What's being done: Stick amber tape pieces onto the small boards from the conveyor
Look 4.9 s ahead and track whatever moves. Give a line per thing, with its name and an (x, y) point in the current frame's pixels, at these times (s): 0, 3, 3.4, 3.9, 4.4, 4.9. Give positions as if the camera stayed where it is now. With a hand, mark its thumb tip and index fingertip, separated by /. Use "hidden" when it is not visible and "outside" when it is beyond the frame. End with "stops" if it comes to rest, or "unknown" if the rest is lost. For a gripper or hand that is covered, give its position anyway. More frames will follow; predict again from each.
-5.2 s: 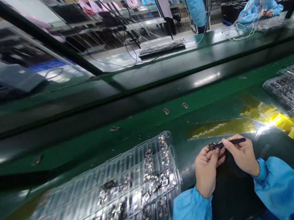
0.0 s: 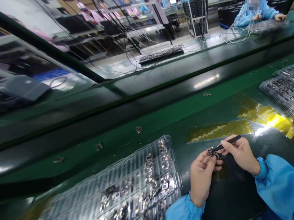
black tweezers: (228, 142) hidden (239, 157) (242, 152) (232, 145) (232, 145)
small circuit board: (213, 153) hidden hidden (100, 137) stops

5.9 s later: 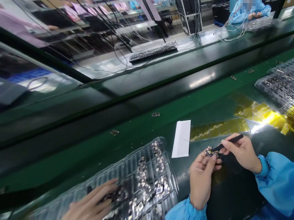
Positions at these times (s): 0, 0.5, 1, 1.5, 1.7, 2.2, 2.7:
black tweezers: (228, 143) (227, 144) (227, 145) (237, 152) (236, 150) (232, 151) (233, 153)
small circuit board: (211, 152) (212, 152) (212, 152) (210, 157) (191, 136) (160, 111) (160, 111)
left hand: (216, 155)/(212, 149) (218, 155)/(214, 149) (212, 153)/(213, 150) (209, 156)/(212, 154) (188, 132)/(191, 130) (179, 131)/(169, 131) (186, 141)/(176, 140)
right hand: (222, 142)/(224, 144) (220, 144)/(222, 146) (221, 146)/(222, 148) (229, 155)/(226, 152) (229, 151)/(227, 147) (227, 152)/(225, 148) (229, 155)/(226, 151)

